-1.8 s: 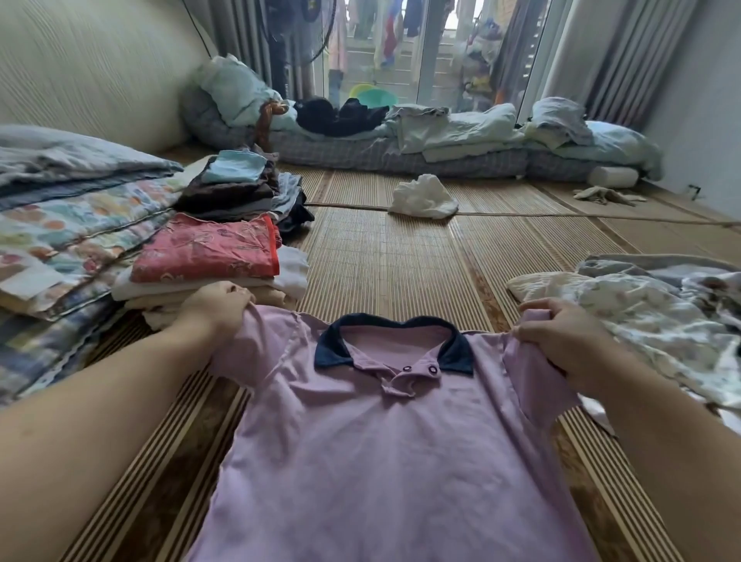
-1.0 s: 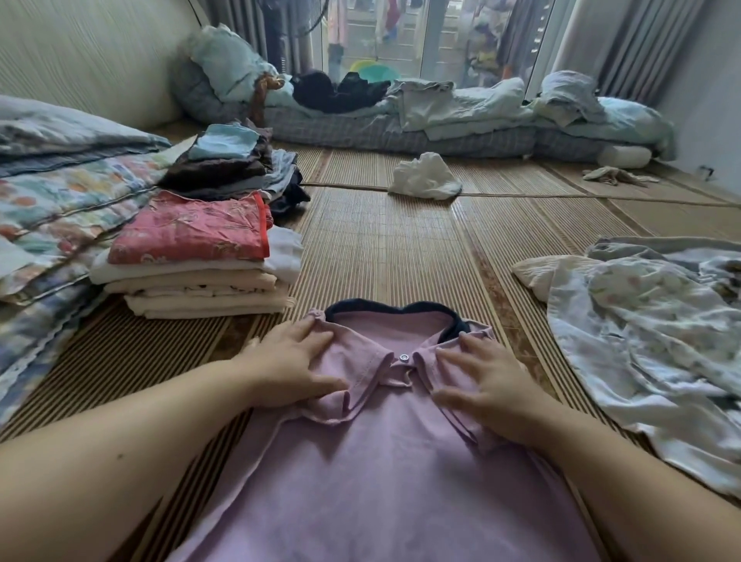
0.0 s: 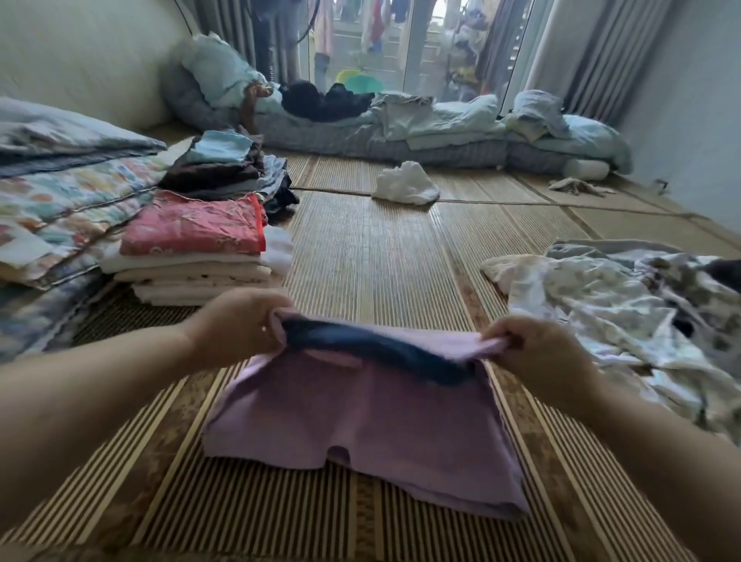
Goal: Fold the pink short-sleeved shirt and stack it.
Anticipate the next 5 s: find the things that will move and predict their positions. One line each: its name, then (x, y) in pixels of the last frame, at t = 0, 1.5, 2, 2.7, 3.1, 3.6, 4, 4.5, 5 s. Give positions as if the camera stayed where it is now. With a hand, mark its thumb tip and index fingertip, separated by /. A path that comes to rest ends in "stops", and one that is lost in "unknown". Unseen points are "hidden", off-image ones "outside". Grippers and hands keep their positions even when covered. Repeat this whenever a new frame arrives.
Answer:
pink short-sleeved shirt with navy collar: (370, 406) (389, 457) (385, 443) (385, 399) (385, 396) (380, 392) (383, 385) (373, 391) (383, 391)
left hand: (284, 339)/(291, 331) (298, 522)/(342, 479) (316, 450)/(304, 465) (359, 357)/(347, 312) (346, 372)/(368, 352) (341, 368)/(357, 369) (344, 365)/(358, 371) (343, 374)/(356, 361) (339, 369)/(325, 314)
right hand: (479, 356)/(482, 353) outside/(385, 514) (467, 520)/(460, 530) (443, 346)/(448, 319) (451, 370)/(449, 339) (413, 434)/(445, 428) (475, 415)/(474, 418) (395, 381)/(386, 340) (418, 364)/(450, 373)

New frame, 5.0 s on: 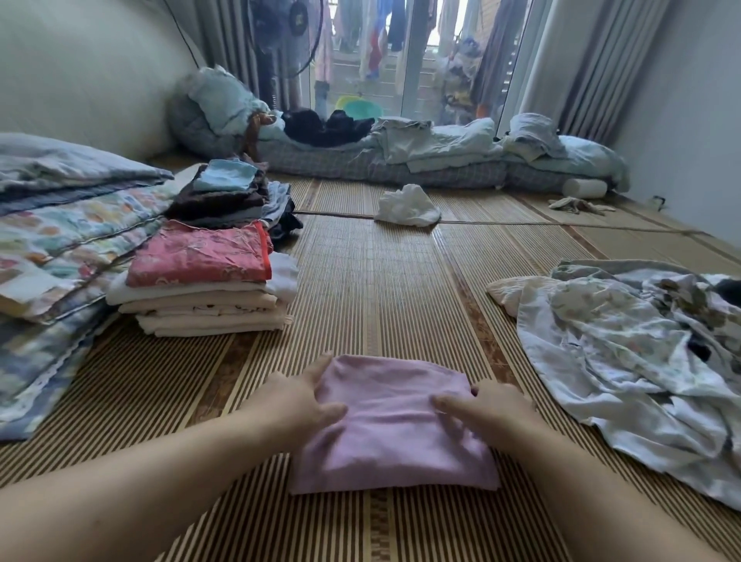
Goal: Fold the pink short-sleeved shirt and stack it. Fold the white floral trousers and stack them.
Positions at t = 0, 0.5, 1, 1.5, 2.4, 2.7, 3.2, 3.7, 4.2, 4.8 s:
pink short-sleeved shirt with navy collar: (394, 425) (389, 428) (327, 341) (204, 237) (198, 254) stops
white floral trousers: (608, 324) (608, 324) (608, 324) (608, 324) (608, 324) (608, 324) (608, 324) (660, 366) (644, 257) (384, 295)
left hand: (348, 402)/(332, 344) (333, 433)/(357, 366) (271, 341)/(280, 265) (161, 230)/(165, 199) (483, 385)/(481, 287) (708, 496)/(706, 390) (708, 407)/(699, 363) outside outside (178, 148)/(138, 168)
right hand: (429, 395)/(462, 404) (415, 424)/(446, 374) (372, 354)/(383, 271) (242, 234)/(244, 180) (476, 378)/(485, 290) (706, 471)/(714, 387) outside outside outside outside

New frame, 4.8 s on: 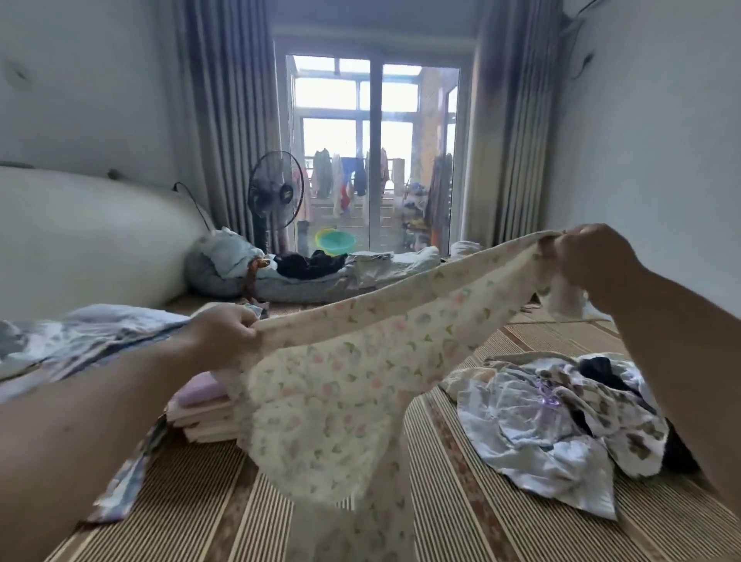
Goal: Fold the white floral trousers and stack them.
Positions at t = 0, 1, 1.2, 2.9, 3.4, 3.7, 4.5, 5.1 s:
white floral trousers: (353, 388) (394, 433) (407, 381) (386, 319) (400, 296) (385, 322) (378, 265) (382, 474)
left hand: (265, 335)/(254, 346) (382, 403)/(387, 403) (352, 282)/(357, 287) (380, 144)/(375, 160) (384, 64)/(404, 101) (384, 149)/(366, 155) (373, 213)/(367, 224) (364, 561)/(351, 552)
right hand: (558, 246)/(548, 252) (397, 270)/(410, 275) (414, 250)/(423, 232) (367, 161)/(381, 164) (425, 75)/(419, 52) (419, 130)/(423, 136) (405, 213)/(409, 212) (415, 551)/(426, 556)

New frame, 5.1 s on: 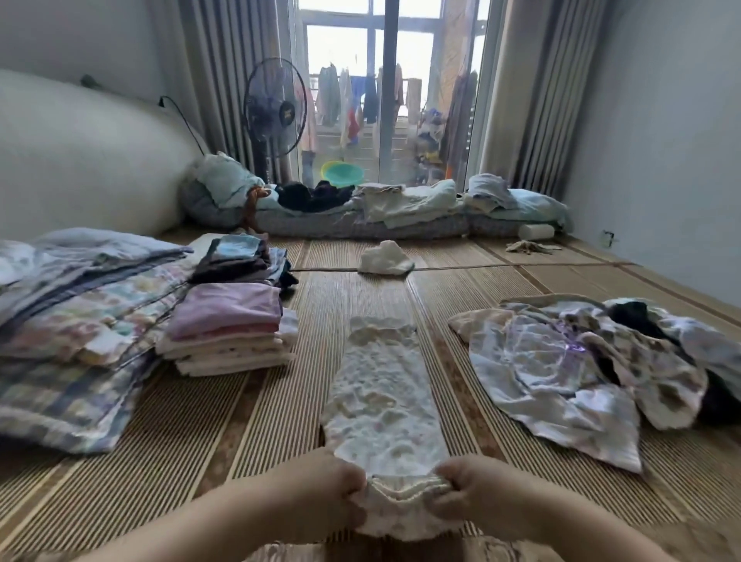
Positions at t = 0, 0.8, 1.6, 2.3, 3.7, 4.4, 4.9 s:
white floral trousers: (384, 417) (385, 422) (381, 436) (385, 436) (388, 454) (391, 475) (390, 472)
left hand: (363, 511)/(349, 500) (376, 451)/(384, 397) (327, 440)/(327, 445) (370, 407)/(363, 374) (370, 463)/(354, 415) (368, 456)/(341, 408) (355, 471)/(365, 418)
right hand: (421, 506)/(434, 514) (396, 434)/(387, 416) (453, 434)/(435, 441) (391, 402)/(389, 379) (375, 438)/(387, 399) (399, 441)/(412, 448) (409, 473)/(395, 423)

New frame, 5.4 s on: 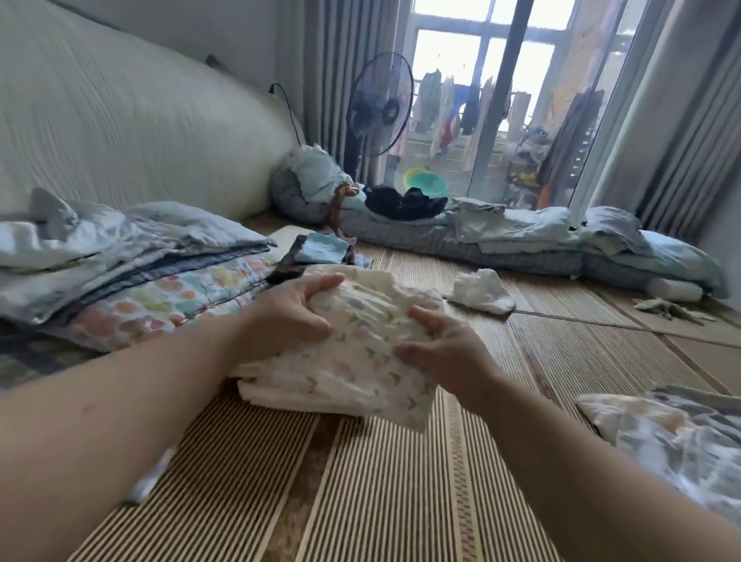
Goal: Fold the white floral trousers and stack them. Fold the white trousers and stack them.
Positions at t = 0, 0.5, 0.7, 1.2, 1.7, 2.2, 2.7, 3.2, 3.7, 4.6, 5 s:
white floral trousers: (353, 348) (317, 313) (319, 322) (305, 311) stops
plain white trousers: (660, 458) (660, 458) (660, 458) (660, 458) (660, 458) outside outside outside (616, 301) outside (670, 369)
left hand: (329, 334)/(347, 280) (299, 313)/(290, 300) (312, 327)/(285, 296) (452, 454)/(436, 353) outside outside outside outside/(725, 346) outside unknown
right hand: (391, 351)/(406, 306) (304, 327)/(329, 302) (309, 343)/(342, 299) (436, 454)/(454, 346) outside outside outside outside outside unknown

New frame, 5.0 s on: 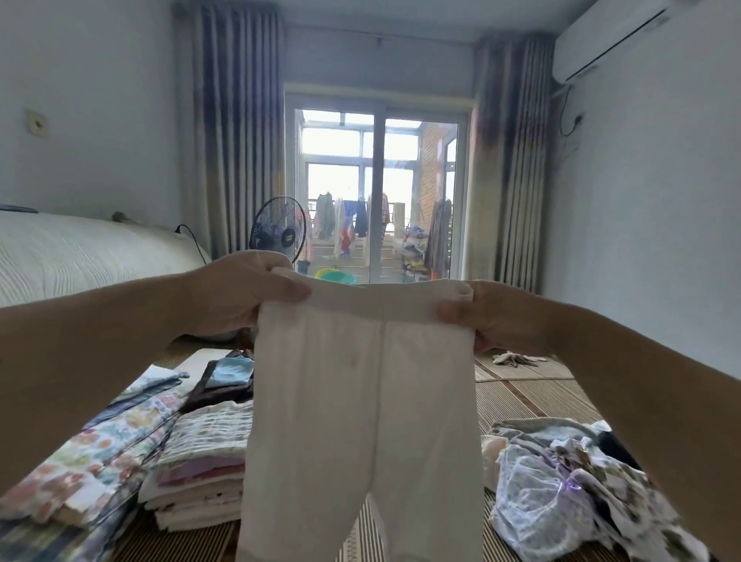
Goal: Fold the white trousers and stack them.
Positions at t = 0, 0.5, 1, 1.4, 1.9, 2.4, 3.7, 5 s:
plain white trousers: (367, 417) (372, 415) (371, 415) (385, 425) (380, 419) (392, 434) outside outside
left hand: (308, 293)/(287, 287) (302, 296)/(273, 285) (310, 302)/(301, 289) (376, 279)/(376, 276) (382, 259)/(352, 211) (382, 289)/(362, 291) outside outside
right hand: (433, 311)/(425, 324) (425, 284)/(416, 281) (416, 294)/(426, 282) (376, 266)/(385, 282) (389, 267)/(380, 253) (408, 278)/(415, 271) outside outside

